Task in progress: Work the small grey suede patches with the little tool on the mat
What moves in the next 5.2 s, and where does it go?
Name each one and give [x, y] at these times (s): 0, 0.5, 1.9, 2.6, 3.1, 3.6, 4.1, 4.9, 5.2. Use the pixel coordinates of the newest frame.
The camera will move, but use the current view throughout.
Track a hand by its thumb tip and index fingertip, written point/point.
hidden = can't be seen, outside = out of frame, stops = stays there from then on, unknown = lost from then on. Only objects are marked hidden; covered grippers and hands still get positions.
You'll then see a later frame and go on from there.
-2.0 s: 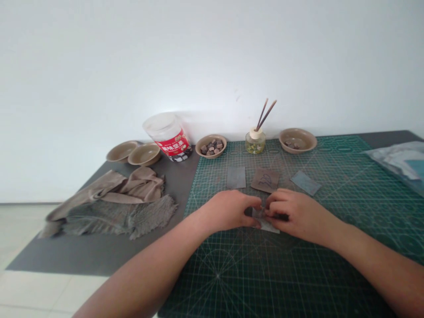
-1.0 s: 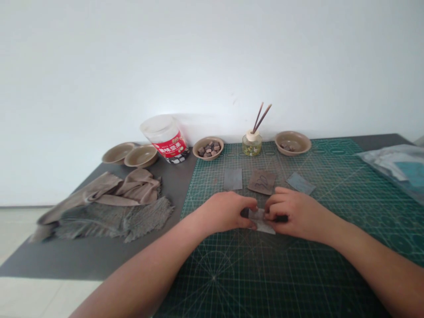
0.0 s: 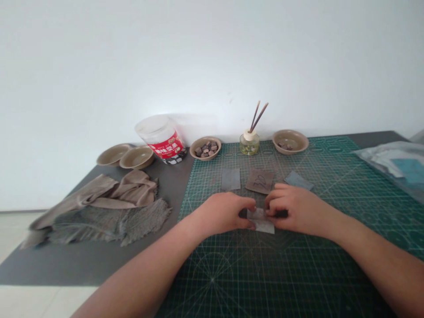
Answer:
small brown bead: [267, 213] [259, 212] [260, 214] [265, 216] [263, 201] [260, 197] [259, 212] [280, 183] [282, 180]
left hand: [254, 230]/[252, 214] [253, 229]/[252, 214] [254, 230]/[252, 214] [253, 229]/[251, 214] [255, 224]/[254, 214] [252, 206]/[252, 203] [254, 210]/[251, 205] [262, 229]/[261, 214] [259, 229]/[261, 221]
right hand: [270, 225]/[272, 227] [266, 222]/[268, 224] [271, 225]/[272, 227] [269, 226]/[272, 229] [267, 203]/[260, 198] [268, 197]/[263, 191] [262, 219]/[261, 216] [276, 185]/[278, 183] [280, 181]/[283, 180]

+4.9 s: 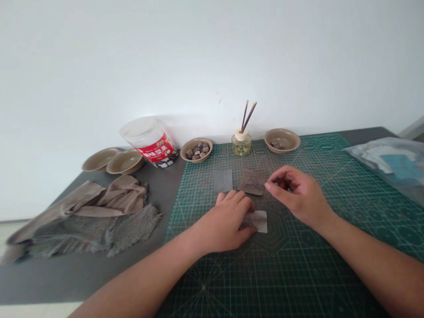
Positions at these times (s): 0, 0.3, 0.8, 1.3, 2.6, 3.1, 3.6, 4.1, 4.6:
light grey sanding patch: [255, 222] [256, 223] [256, 218] hidden [182, 201] hidden hidden hidden hidden
small brown bead: [270, 184] [272, 181] [276, 178] [276, 179] [247, 200] [209, 167] [217, 169] stops
left hand: [254, 232]/[253, 216] [251, 232]/[253, 224] [250, 225]/[266, 215] [194, 198]/[202, 187] [250, 205]/[256, 198] [211, 166]/[213, 165] [222, 176]/[219, 167] stops
right hand: [266, 186]/[269, 184] [270, 182]/[274, 181] [274, 178]/[277, 178] [275, 179]/[277, 179] [248, 203]/[254, 191] [244, 122]/[257, 119] [237, 114]/[240, 119] [240, 119]/[242, 120] [246, 113]/[248, 118]

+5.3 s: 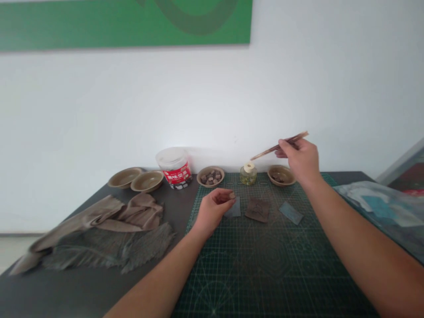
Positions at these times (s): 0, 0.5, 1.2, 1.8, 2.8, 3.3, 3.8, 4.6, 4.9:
small brown bead: [232, 195] [235, 198] [238, 200] [237, 199] [236, 199] [234, 197] [239, 201] [285, 171] hidden
pair of thin wooden reed sticks: [280, 146] [266, 186] [264, 191] [279, 175] [267, 153] [256, 158] stops
left hand: [237, 201]/[232, 194] [240, 204]/[236, 196] [241, 206]/[237, 197] [241, 204]/[237, 197] [241, 205]/[236, 198] [239, 203]/[234, 196] [244, 208]/[241, 201] stops
right hand: [279, 142]/[279, 145] [277, 181]/[276, 182] [273, 184]/[272, 185] [284, 171]/[284, 173] [263, 150]/[264, 153] [249, 171]/[256, 163] [241, 206]/[241, 196] [284, 174]/[286, 166] [275, 175]/[277, 169]

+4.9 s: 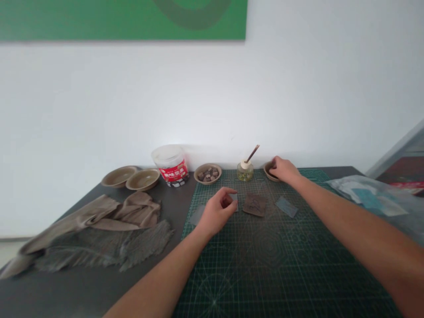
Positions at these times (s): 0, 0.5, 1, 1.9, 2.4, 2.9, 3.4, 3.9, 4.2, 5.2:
small brown bead: hidden hidden hidden hidden hidden hidden [202, 170] [235, 186] [246, 206] [237, 195]
left hand: [238, 202]/[237, 195] [240, 204]/[240, 197] [240, 205]/[240, 198] [243, 209]/[243, 201] [243, 215]/[245, 215] [240, 217]/[242, 214] [242, 218]/[243, 219] [236, 201]/[234, 183] [245, 209]/[248, 204] [239, 199]/[239, 195]
right hand: [271, 170]/[273, 164] [270, 169]/[273, 165] [270, 168]/[274, 166] [271, 172]/[276, 168] [246, 169]/[244, 161] [201, 177]/[201, 171] [198, 174]/[201, 170] [234, 187]/[233, 188] [250, 205]/[247, 208] [278, 207]/[283, 196]

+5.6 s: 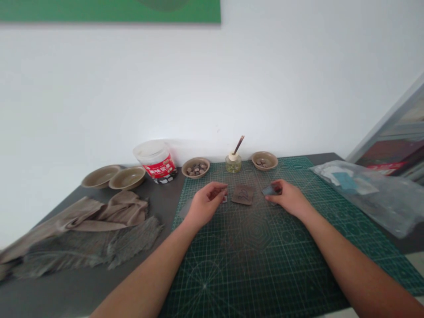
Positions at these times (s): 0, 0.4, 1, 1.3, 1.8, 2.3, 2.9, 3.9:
blue-grey sanding patch: [270, 190] [276, 190] [235, 196] [234, 194] [227, 197] [238, 191] [237, 193] [237, 200]
left hand: [227, 193]/[227, 188] [229, 195]/[229, 189] [233, 202]/[228, 201] [232, 197]/[225, 199] [229, 199]/[225, 197] [232, 198]/[225, 199] [233, 201]/[227, 194] [233, 203]/[230, 196]
right hand: [268, 197]/[271, 185] [271, 189]/[272, 183] [229, 214]/[226, 187] [234, 200]/[224, 187] [233, 203]/[222, 189] [239, 198]/[243, 197] [234, 199]/[230, 197] [236, 203]/[228, 199]

